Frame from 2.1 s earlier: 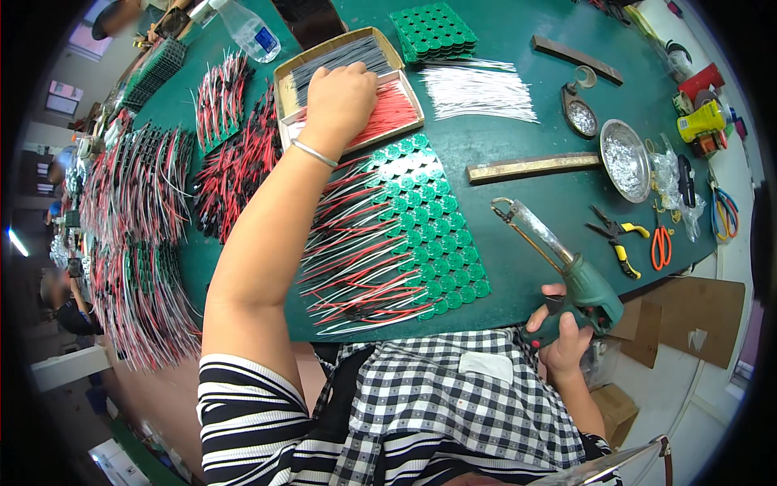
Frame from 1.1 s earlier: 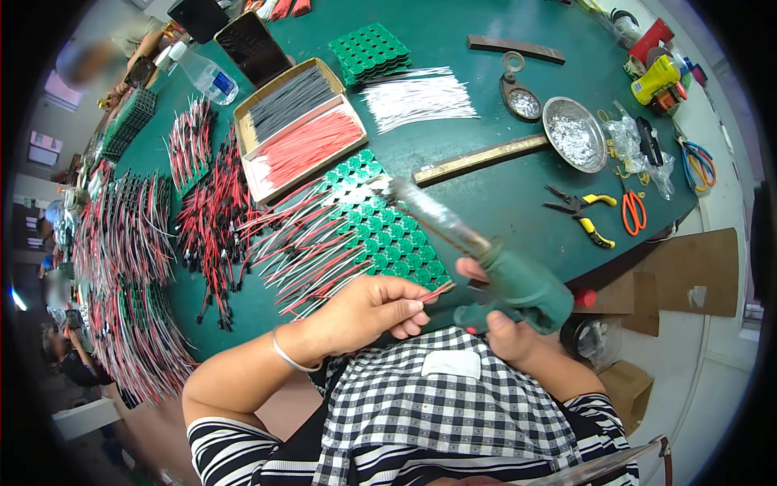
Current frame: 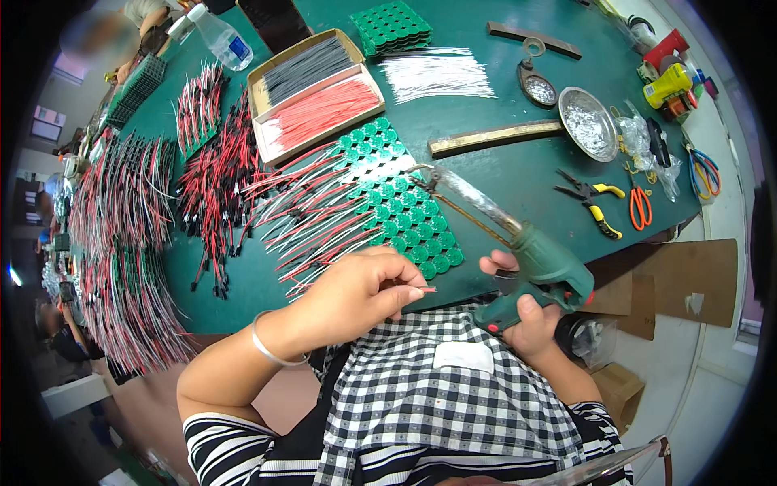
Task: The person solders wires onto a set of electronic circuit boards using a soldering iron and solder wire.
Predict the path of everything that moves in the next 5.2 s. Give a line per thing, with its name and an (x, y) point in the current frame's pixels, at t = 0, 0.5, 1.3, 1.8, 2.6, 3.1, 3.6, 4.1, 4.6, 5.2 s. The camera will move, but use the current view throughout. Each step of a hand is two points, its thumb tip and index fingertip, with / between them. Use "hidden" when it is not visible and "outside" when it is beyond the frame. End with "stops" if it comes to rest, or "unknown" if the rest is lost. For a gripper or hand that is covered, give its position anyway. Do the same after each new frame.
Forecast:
green soldering gun: (540, 261) (548, 321) (533, 337) (525, 332) (537, 331) (532, 330) (533, 328) (551, 322) stops
small bunch of red wires: (422, 289) (405, 280) (421, 280) (420, 279) (420, 282) (420, 279) (419, 278) (419, 279) (418, 281) (403, 303)
left hand: (415, 288)/(418, 284) (385, 292)/(397, 282) (406, 293)/(411, 282) (407, 293)/(412, 282) (406, 295)/(411, 283) (407, 294)/(412, 282) (407, 294)/(412, 282) (403, 291)/(412, 282) (402, 291)/(411, 283) (388, 306)/(393, 300)
right hand: (519, 302)/(514, 243) (539, 355)/(527, 316) (516, 358)/(517, 331) (512, 359)/(510, 341) (514, 350)/(511, 327) (515, 347)/(512, 329) (515, 352)/(514, 333) (524, 344)/(520, 333) (521, 344)/(516, 330) (520, 352)/(518, 335)

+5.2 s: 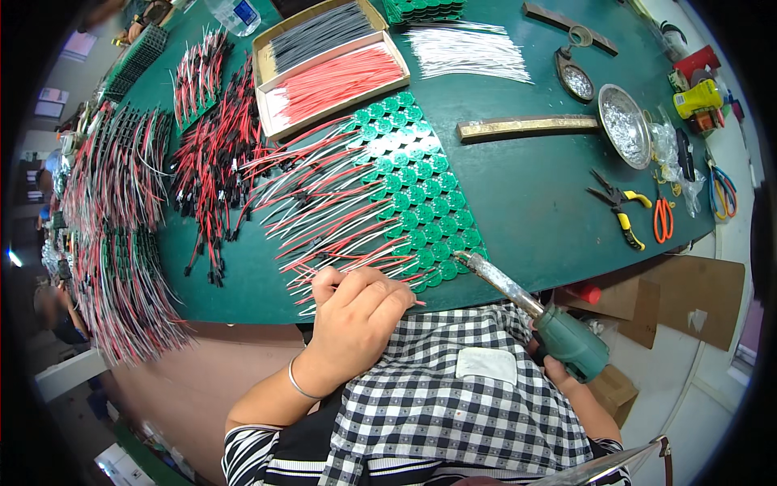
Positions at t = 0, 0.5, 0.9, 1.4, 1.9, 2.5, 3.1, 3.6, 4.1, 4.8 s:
green soldering gun: (560, 329) (550, 335) (542, 339) (534, 337) (558, 348) (559, 334) (542, 338) (537, 341) (665, 276) (547, 346)
small bunch of red wires: (418, 303) (422, 277) stops
left hand: (400, 304)/(407, 298) (405, 286)/(412, 280) (406, 288)/(414, 283) (407, 287)/(413, 283) (408, 287)/(414, 282) (405, 288)/(413, 283) (406, 288)/(412, 284) (407, 288)/(413, 284) (403, 290)/(411, 281) (403, 291)/(414, 277)
right hand: (531, 356)/(530, 338) (528, 361)/(530, 328) (524, 358)/(521, 337) (516, 358)/(517, 342) (531, 354)/(538, 333) (530, 356)/(529, 339) (523, 362)/(522, 338) (518, 366)/(520, 340) (650, 291)/(650, 264) (527, 366)/(534, 334)

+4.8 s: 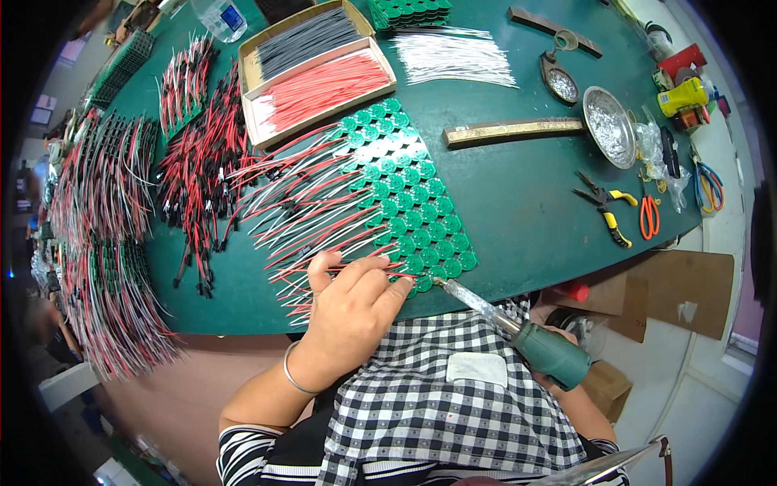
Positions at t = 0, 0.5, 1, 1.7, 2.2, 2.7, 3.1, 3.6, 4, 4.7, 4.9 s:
green soldering gun: (539, 345) (532, 343) (528, 343) (569, 329) (566, 318) (565, 317) (567, 314) (565, 310) (564, 307) (561, 307) (566, 296)
left hand: (393, 297)/(404, 283) (395, 295)/(406, 286) (396, 294)/(407, 285) (395, 295)/(407, 285) (391, 296)/(403, 287) (382, 293)/(393, 288) (405, 282)/(404, 275) (388, 276)/(402, 260) (392, 288)/(396, 276) (396, 285)/(409, 260) (388, 282)/(408, 249)
right hand: (520, 366)/(525, 335) (518, 363)/(523, 329) (506, 364)/(518, 334) (533, 352)/(531, 344) (539, 352)/(534, 311) (543, 348)/(532, 309) (546, 342)/(534, 307) (546, 339)/(534, 302) (545, 336)/(532, 301) (540, 337)/(526, 300) (548, 328)/(531, 288)

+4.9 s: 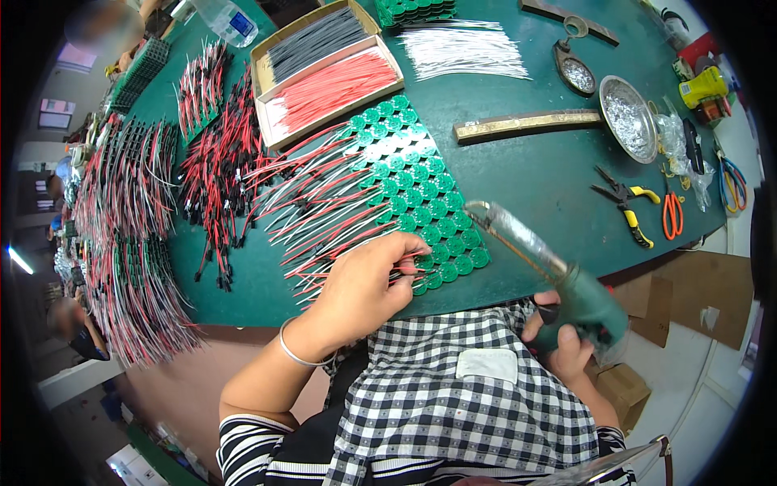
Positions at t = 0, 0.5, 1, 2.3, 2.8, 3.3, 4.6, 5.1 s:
green soldering gun: (580, 298) (525, 226) (528, 224) (527, 223) (527, 222) (528, 221) (563, 341) (555, 335)
small bunch of red wires: (410, 272) (411, 253) (417, 248) (420, 258) (427, 261) (412, 273) (438, 269) (432, 261)
left hand: (400, 279)/(420, 247) (411, 264)/(423, 237) (420, 254)/(423, 227) (412, 264)/(436, 224) (421, 269)/(442, 239) (398, 276)/(406, 264) (414, 286)/(432, 273) (417, 280)/(423, 263)
right hand: (560, 331)/(546, 288) (529, 250)/(510, 201) stops

